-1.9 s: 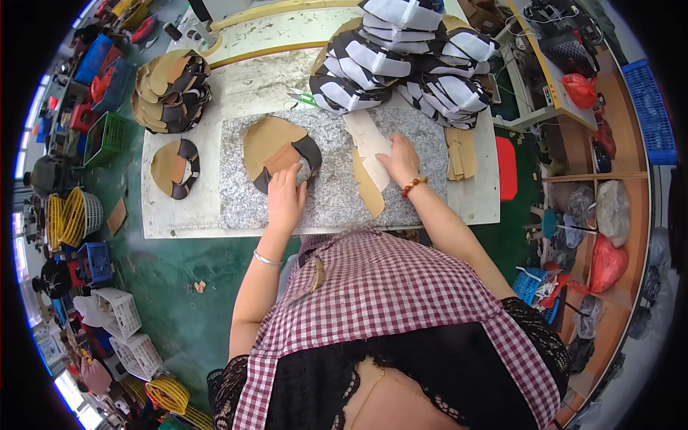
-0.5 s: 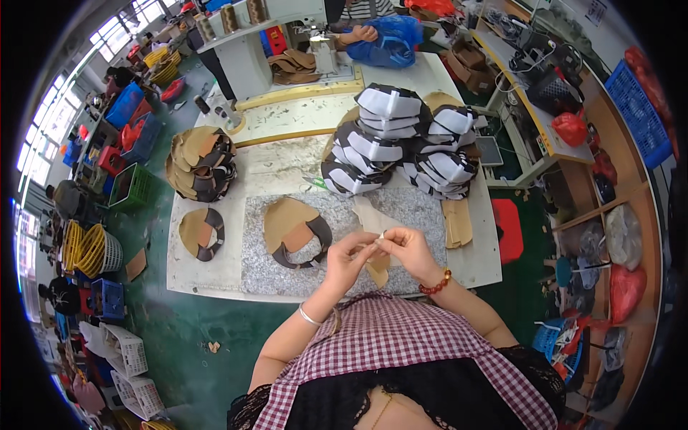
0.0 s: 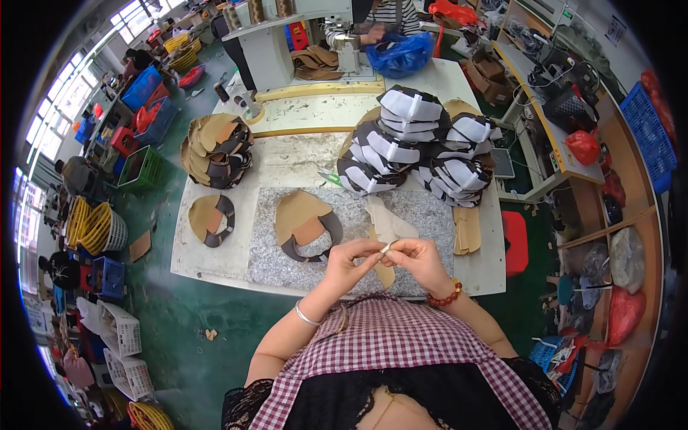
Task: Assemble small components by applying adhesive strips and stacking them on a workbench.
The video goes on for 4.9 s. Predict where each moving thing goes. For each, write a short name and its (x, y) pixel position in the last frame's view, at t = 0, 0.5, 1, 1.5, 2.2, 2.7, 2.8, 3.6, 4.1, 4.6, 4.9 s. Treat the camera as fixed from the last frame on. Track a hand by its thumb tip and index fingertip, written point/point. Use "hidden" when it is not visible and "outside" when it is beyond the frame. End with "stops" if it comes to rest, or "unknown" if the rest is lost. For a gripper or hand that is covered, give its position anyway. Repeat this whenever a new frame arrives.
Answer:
tan and black shoe upper: (307, 225) (307, 225) (307, 225) (307, 225) (307, 225) (316, 225) (325, 232) (337, 244) (336, 227) (344, 233) (343, 232)
white adhesive strip: (386, 248) (382, 259) (369, 245) (333, 234) (388, 251) (368, 250) (368, 244) (359, 251) (361, 251) (356, 237) (355, 238)
tan backing paper: hidden hidden (381, 246) (428, 304) hidden hidden hidden hidden hidden hidden hidden
left hand: (381, 256)/(385, 247) (375, 266)/(382, 255) (362, 245)/(366, 245) (302, 232)/(306, 231) (301, 267)/(301, 260) (310, 221)/(312, 208) (315, 223)/(318, 210) (319, 224)/(347, 224) (343, 237)/(347, 239) (336, 228)/(347, 233) (342, 224)/(353, 230)
right hand: (394, 254)/(385, 251) (388, 264)/(382, 261) (388, 251)/(383, 252) (442, 298)/(447, 295) (390, 244)/(386, 239) (370, 236)/(371, 233) (368, 232)/(370, 229) (357, 237)/(362, 233) (358, 238)/(364, 231) (369, 239)/(382, 245) (367, 247)/(377, 256)

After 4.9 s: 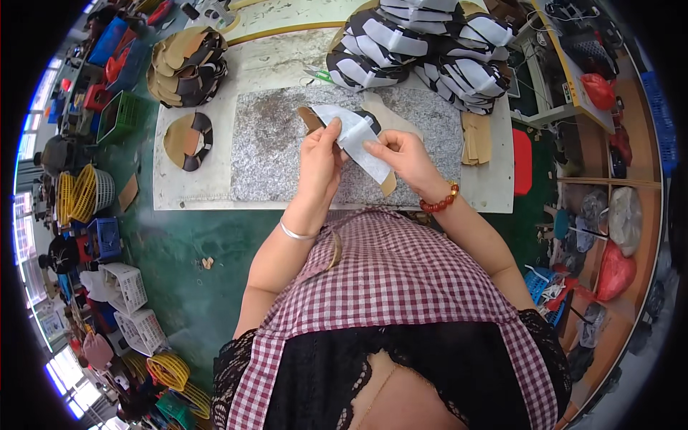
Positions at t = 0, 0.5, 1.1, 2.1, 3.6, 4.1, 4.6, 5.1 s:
tan and black shoe upper: (339, 131) (338, 136) (367, 149) outside hidden hidden hidden hidden
white adhesive strip: (353, 138) (319, 126) (361, 145) outside hidden hidden hidden hidden
white adhesive strip: hidden hidden hidden hidden (345, 159) (363, 171) (359, 148) (368, 149)
left hand: (336, 122)/(350, 128) (321, 128)/(322, 125) (337, 148)/(349, 148) (244, 146)/(239, 135) (389, 172)/(382, 160) (371, 150)/(365, 139) (353, 157)/(354, 144) (358, 146)/(363, 141)
right hand: (368, 148)/(379, 160) (352, 157)/(365, 168) (366, 124)/(356, 127) unknown

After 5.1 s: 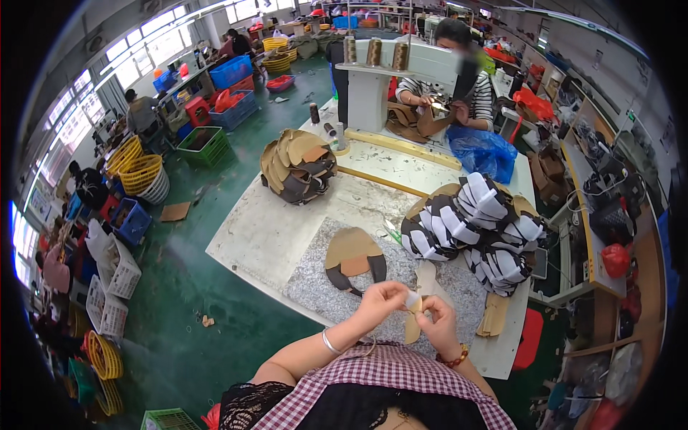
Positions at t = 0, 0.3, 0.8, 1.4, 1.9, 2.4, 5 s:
tan and black shoe upper: (355, 259) (355, 259) (355, 259) (355, 259) (381, 263) (383, 280) (398, 288)
white adhesive strip: (414, 302) (414, 296) (386, 257) (432, 299) (431, 294) (411, 298) (404, 290)
left hand: (408, 298)/(412, 295) (398, 281)/(402, 283) (387, 287)/(393, 278) (336, 290)/(334, 284) (373, 256)/(375, 246) (397, 278)/(406, 273) (397, 274)/(408, 279)
right hand: (420, 309)/(420, 307) (432, 313)/(429, 317) (450, 329)/(444, 334) (439, 300)/(439, 294) (436, 290)/(439, 288) (417, 289)/(419, 289) (413, 299)/(420, 306)

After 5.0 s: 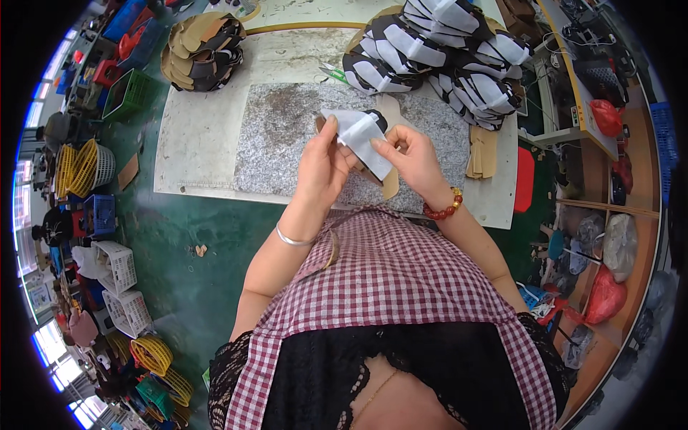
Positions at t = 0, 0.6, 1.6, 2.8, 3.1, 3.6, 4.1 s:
white adhesive strip: (359, 138) (354, 141) (347, 131) hidden hidden hidden hidden
stack of tan and black shoe uppers: (203, 52) (203, 52) (203, 52) (203, 52) (212, 56) (194, 105) (191, 135)
left hand: (342, 119)/(360, 122) (360, 163)/(355, 157) (351, 142)/(358, 138) (188, 99)/(189, 106) (188, 79)/(202, 81) (176, 124)/(187, 114) (148, 177)/(150, 176)
right hand: (374, 147)/(387, 154) (371, 115)/(362, 116) (355, 99)/(359, 113) (248, 15)/(252, 1) (234, 42)/(246, 27) (206, 114)/(221, 98) (208, 104)/(213, 99)

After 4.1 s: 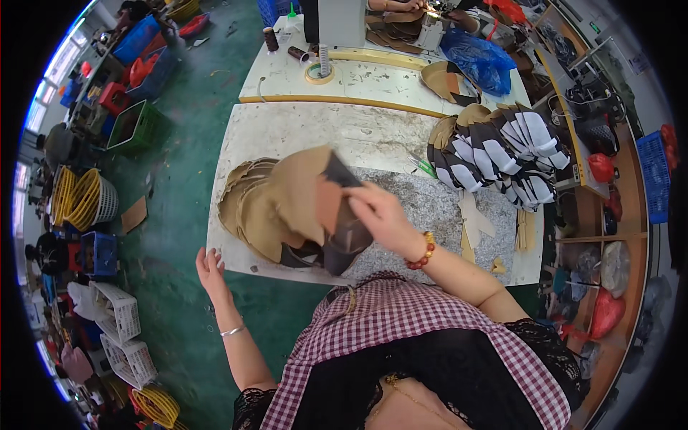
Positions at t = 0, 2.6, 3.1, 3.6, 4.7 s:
tan and black shoe upper: (323, 204) (378, 229) stops

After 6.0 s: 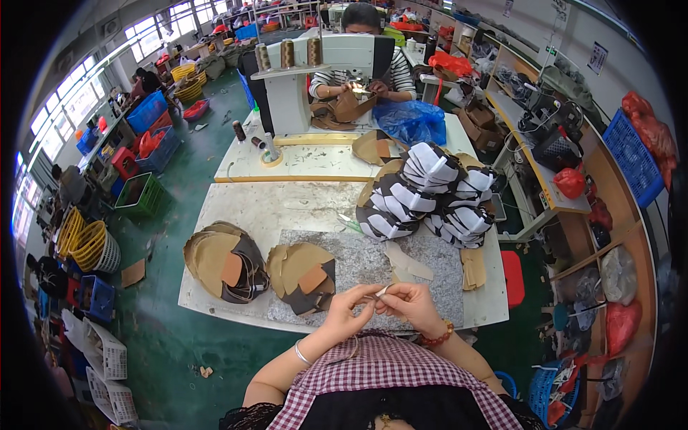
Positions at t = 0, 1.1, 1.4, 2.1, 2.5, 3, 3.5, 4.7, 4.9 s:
white adhesive strip: (382, 292) hidden hidden (379, 291) (392, 283) (411, 279) (410, 259) (396, 279) (398, 279)
tan and black shoe upper: (304, 276) (304, 276) (304, 276) (304, 276) (307, 276) (315, 250) (372, 240) (373, 272) (374, 272)
left hand: (377, 305)/(383, 287) (368, 301)/(372, 289) (357, 290)/(361, 288) (371, 323)/(374, 307) (317, 310)/(313, 307) (311, 242)/(315, 236) (373, 247)/(379, 233) (364, 254)/(388, 254) (365, 255)/(388, 253)
right hand: (388, 297)/(381, 298) (381, 298)/(373, 299) (381, 305)/(378, 303) (387, 287)/(385, 285) (400, 282)/(400, 277) (419, 274)/(421, 271) (414, 251)/(415, 249) (400, 271)/(403, 272) (401, 271)/(405, 274)

